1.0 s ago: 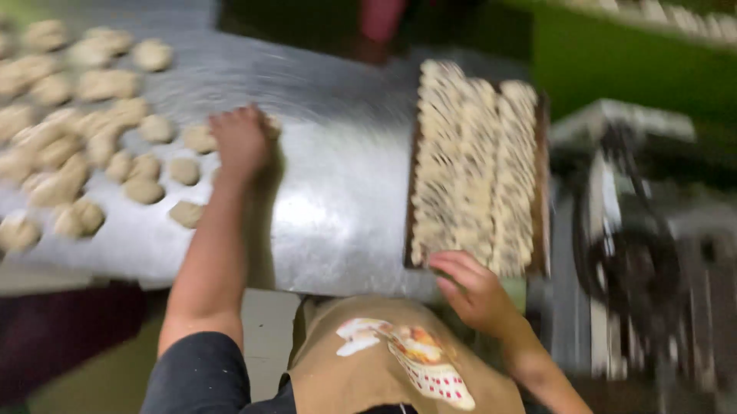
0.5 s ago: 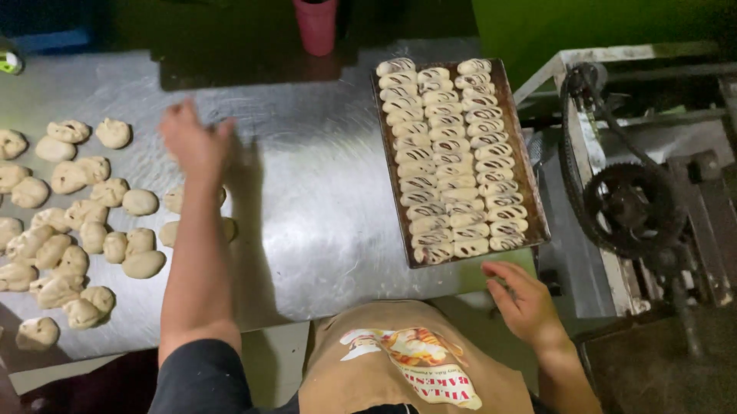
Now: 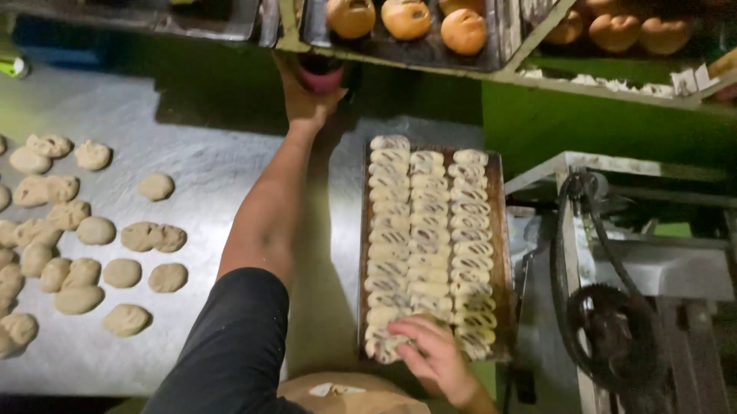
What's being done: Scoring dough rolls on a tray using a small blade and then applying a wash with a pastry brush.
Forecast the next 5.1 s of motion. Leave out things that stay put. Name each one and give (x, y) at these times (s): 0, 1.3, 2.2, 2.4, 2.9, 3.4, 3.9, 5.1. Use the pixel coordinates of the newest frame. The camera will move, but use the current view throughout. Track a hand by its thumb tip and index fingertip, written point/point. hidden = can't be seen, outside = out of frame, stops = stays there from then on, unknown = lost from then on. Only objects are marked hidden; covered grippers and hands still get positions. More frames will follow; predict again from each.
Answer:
pink plastic cup: (321, 76) (276, 394) (309, 390) (283, 410) (233, 372) (242, 349) (277, 394) (291, 362)
green-handled pastry brush: hidden (311, 387) (430, 343) (562, 358) (406, 340) (351, 305) (416, 282) (300, 362)
left hand: (344, 91)/(274, 50) (303, 386)/(276, 344) (329, 371)/(269, 336) (305, 385)/(237, 359) (262, 367)/(205, 313) (277, 350)/(221, 294) (301, 379)/(232, 349) (319, 357)/(296, 309)
right hand: (399, 343)/(390, 327) (307, 378)/(315, 367) (464, 342)/(461, 343) (578, 356)/(584, 357) (425, 349)/(428, 342) (372, 302)/(377, 297) (421, 272)/(422, 279) (301, 352)/(309, 346)

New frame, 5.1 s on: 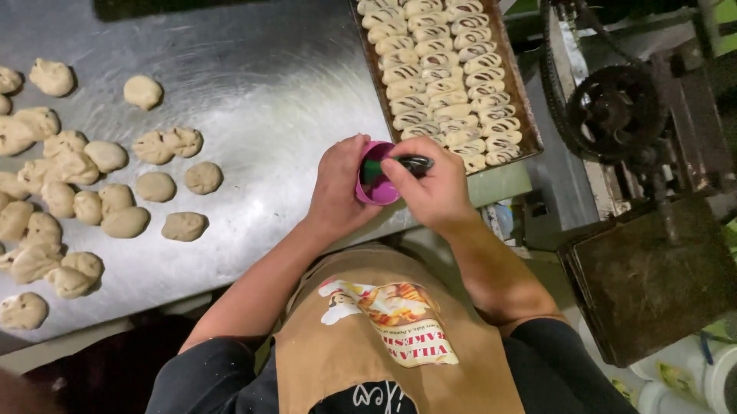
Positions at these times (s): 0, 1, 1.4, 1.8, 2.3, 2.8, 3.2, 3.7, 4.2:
pink plastic cup: (379, 174) (322, 185) (311, 205) (314, 142) (337, 132) (352, 168) (340, 140) (328, 49) outside
green-handled pastry brush: (389, 168) (467, 59) (566, 3) outside outside outside outside outside outside
left hand: (390, 188)/(362, 134) (356, 190)/(280, 172) (344, 214)/(272, 201) (344, 166)/(271, 118) (369, 153)/(299, 109) (384, 177)/(312, 156) (376, 153)/(300, 123) (366, 72)/(281, 8) outside
right hand: (387, 158)/(392, 152) (470, 42)/(470, 57) outside outside outside outside outside outside (531, 124)/(536, 114)

